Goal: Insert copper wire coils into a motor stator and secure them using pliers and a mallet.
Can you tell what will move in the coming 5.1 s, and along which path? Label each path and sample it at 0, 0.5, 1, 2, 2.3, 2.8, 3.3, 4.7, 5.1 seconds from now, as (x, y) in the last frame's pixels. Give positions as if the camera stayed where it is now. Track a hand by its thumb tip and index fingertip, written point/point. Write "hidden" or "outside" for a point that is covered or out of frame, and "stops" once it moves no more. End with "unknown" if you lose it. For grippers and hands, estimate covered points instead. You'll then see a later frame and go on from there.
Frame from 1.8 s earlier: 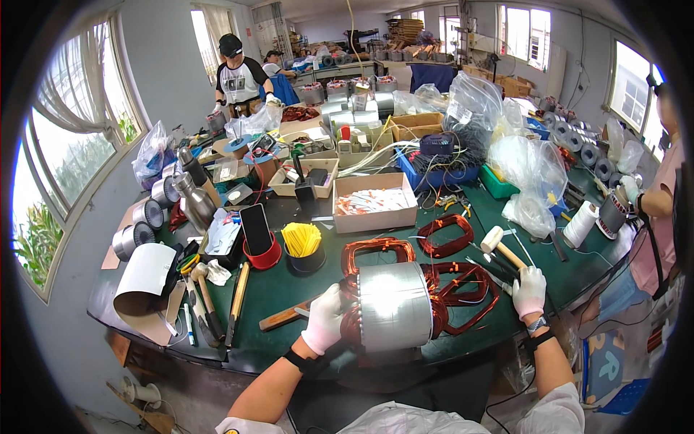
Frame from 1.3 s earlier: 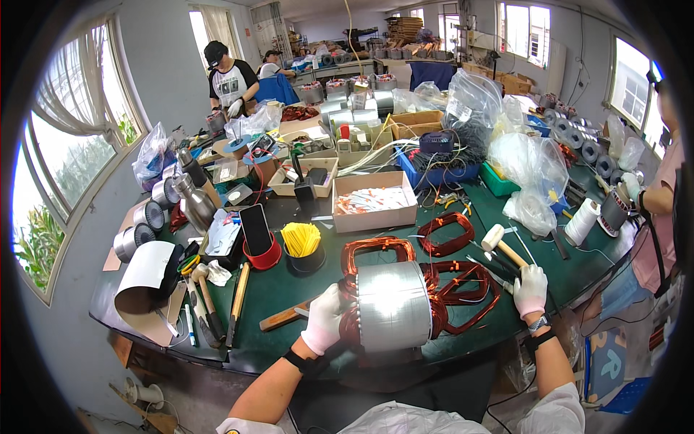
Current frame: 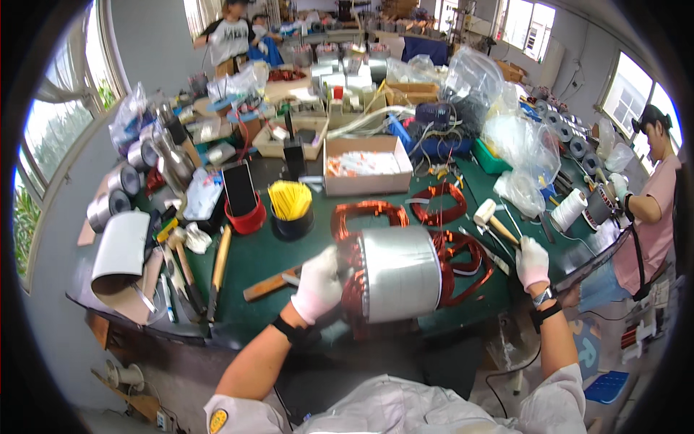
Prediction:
silver motor stator with copper windings: (399, 273) (400, 262) (422, 261) (424, 263) (430, 261) (423, 262) (431, 259) stops
left hand: (350, 270)/(351, 260) (359, 264)/(358, 254) (362, 266)/(361, 257) (362, 266)/(359, 260) (362, 268)/(358, 264) (359, 264)/(359, 257) (362, 266)/(358, 258) (365, 265)/(364, 253) (365, 262)/(365, 249)
right hand: (519, 250)/(522, 244) (551, 258)/(548, 247) (480, 282)/(471, 275) (485, 281)/(480, 268) (521, 271)/(520, 261) (479, 278)/(470, 265) (511, 281)/(506, 270) (503, 283)/(503, 273) (505, 279)/(505, 268)

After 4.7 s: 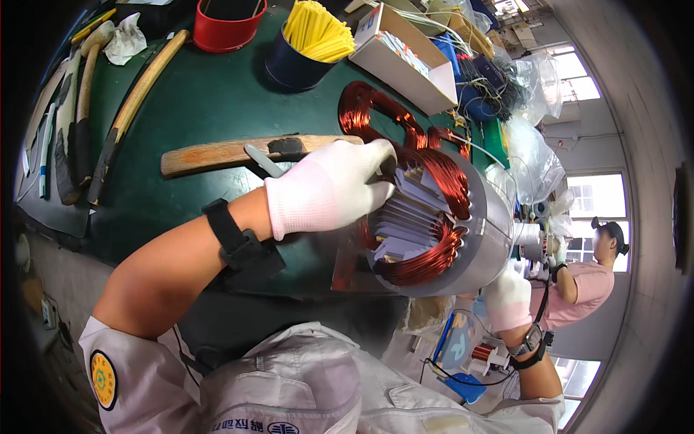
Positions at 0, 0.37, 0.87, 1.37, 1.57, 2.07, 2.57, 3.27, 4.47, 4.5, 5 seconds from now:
silver motor stator with copper windings: (440, 222) (442, 221) (436, 228) (355, 203) (369, 214) (357, 209) (344, 211) (295, 198) (311, 190) (309, 190) (285, 195)
flat metal blade with taped handle: hidden hidden hidden hidden (461, 235) (461, 235) (461, 235) (461, 235) (446, 238) (446, 238) (419, 244)
left hand: (382, 189)/(383, 171) (385, 186)/(386, 166) (380, 187)/(381, 166) (357, 171)/(362, 159) (376, 175)/(377, 165) (350, 185)/(353, 172) (324, 190)/(329, 174) (302, 197)/(309, 173) (293, 200)/(309, 166) (288, 198)/(304, 163) (269, 217)/(288, 173)
right hand: (479, 276)/(485, 267) (482, 273)/(489, 263) (473, 266)/(474, 247) (458, 233)/(468, 213) (418, 211)/(416, 205) (408, 203)/(407, 195) (407, 181)/(406, 167) (406, 231)/(408, 220) (454, 256)/(458, 253) (454, 256)/(458, 253) (451, 263)/(448, 251)

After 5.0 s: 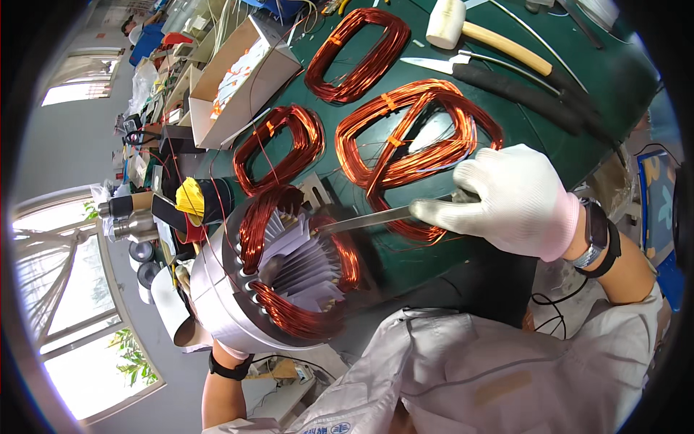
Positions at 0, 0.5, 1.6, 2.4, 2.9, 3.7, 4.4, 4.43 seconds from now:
silver motor stator with copper windings: (273, 271) (270, 308) (274, 282) (321, 247) (308, 237) (318, 228) (296, 251) (294, 253)
flat metal blade with taped handle: (401, 213) (380, 222) (422, 195) (497, 89) stops
left hand: (275, 290)/(260, 264) (280, 298)/(270, 276) (285, 313)/(277, 294) (292, 296)/(275, 284) (284, 292)/(278, 281) (289, 245)/(278, 200) (286, 248)/(290, 237) (285, 250)/(288, 237)
right hand: (463, 206)/(425, 206) (418, 224)/(404, 212) (481, 189)/(446, 187) (523, 95)/(515, 72) (564, 92)/(559, 75) (532, 176)/(533, 157) (430, 183)/(407, 167) (426, 185)/(404, 170)

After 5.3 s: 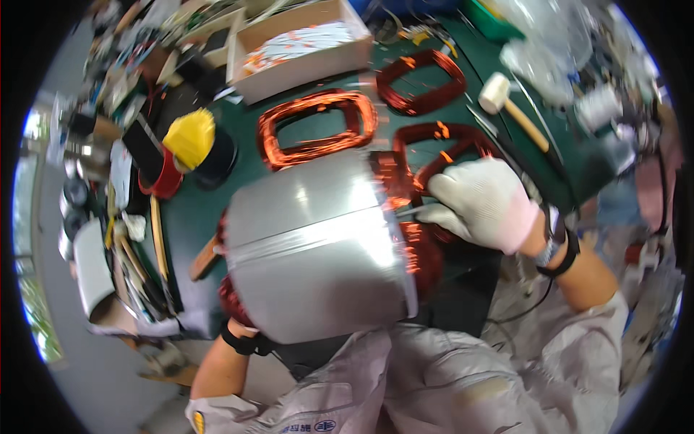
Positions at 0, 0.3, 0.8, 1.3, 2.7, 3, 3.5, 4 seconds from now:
silver motor stator with copper windings: hidden hidden hidden hidden (346, 241) (361, 234) (355, 232) (356, 229)
metal rod tool with black handle: (418, 209) (457, 202) (458, 202) (476, 197) hidden hidden hidden hidden
right hand: (425, 217)/(451, 199) (436, 226)/(459, 204) (447, 224)/(468, 204) (468, 218)/(489, 201) (496, 206)/(504, 192) (484, 206)/(479, 172) (471, 215)/(463, 180) (469, 220)/(465, 190)

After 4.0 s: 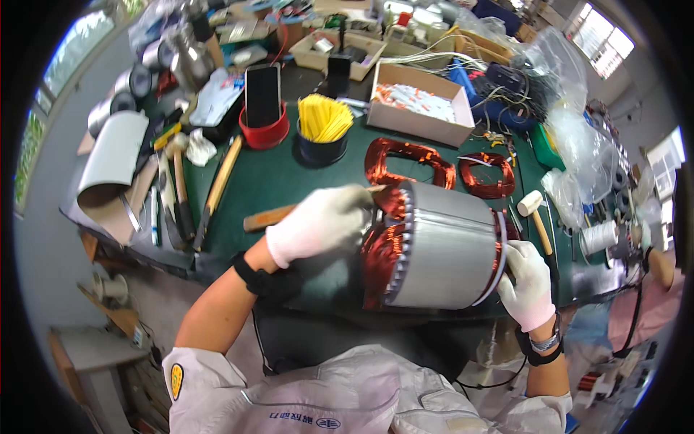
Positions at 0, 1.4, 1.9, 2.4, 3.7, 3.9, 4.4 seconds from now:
silver motor stator with copper windings: (440, 245) (440, 245) (440, 245) (440, 245) (440, 245) (424, 245) (418, 243)
thin yellow slot wedge strip: hidden (512, 326) (324, 241) (369, 229) hidden hidden hidden
left hand: (364, 214)/(366, 200) (464, 301)/(477, 290) (299, 240)/(298, 244) (365, 230)/(349, 232) (351, 218)/(357, 208) (350, 223)/(345, 208) (346, 229)/(346, 214)
right hand: (494, 273)/(499, 252) (513, 321)/(503, 318) (518, 262)/(516, 242) (518, 266)/(515, 250) (484, 257)/(499, 256) (485, 257)/(503, 258) (500, 262)/(510, 260)

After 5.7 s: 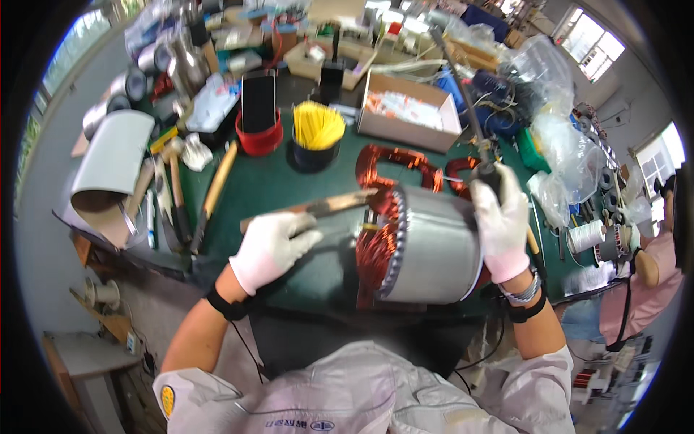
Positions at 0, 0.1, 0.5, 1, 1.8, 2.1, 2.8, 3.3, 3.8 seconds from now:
silver motor stator with copper windings: (428, 245) (437, 244) (459, 256) (465, 266) (443, 251) (429, 250) (435, 256) (411, 240) (408, 241)
metal rod tool with black handle: (474, 122) (498, 136) (536, 109) (554, 125) (570, 134) (529, 215) (523, 247) (512, 253) (517, 257)
small gray flat blade: (338, 234) (339, 232) (352, 229) (353, 228) hidden hidden hidden (314, 209) (314, 209)
left hand: (315, 237)/(312, 229) (321, 237)/(318, 229) (333, 233)/(333, 224) (330, 232)/(328, 226) (346, 208)/(350, 185) (367, 205)/(374, 193) (364, 220)/(385, 189) (356, 238)/(364, 232) (365, 239)/(369, 235)
right hand: (475, 183)/(480, 171) (485, 185)/(486, 175) (505, 193)/(501, 183) (511, 197)/(509, 185) (512, 191)/(508, 188) (505, 244)/(504, 246) (509, 278)/(508, 280) (514, 269)/(525, 264) (438, 240)/(443, 234)

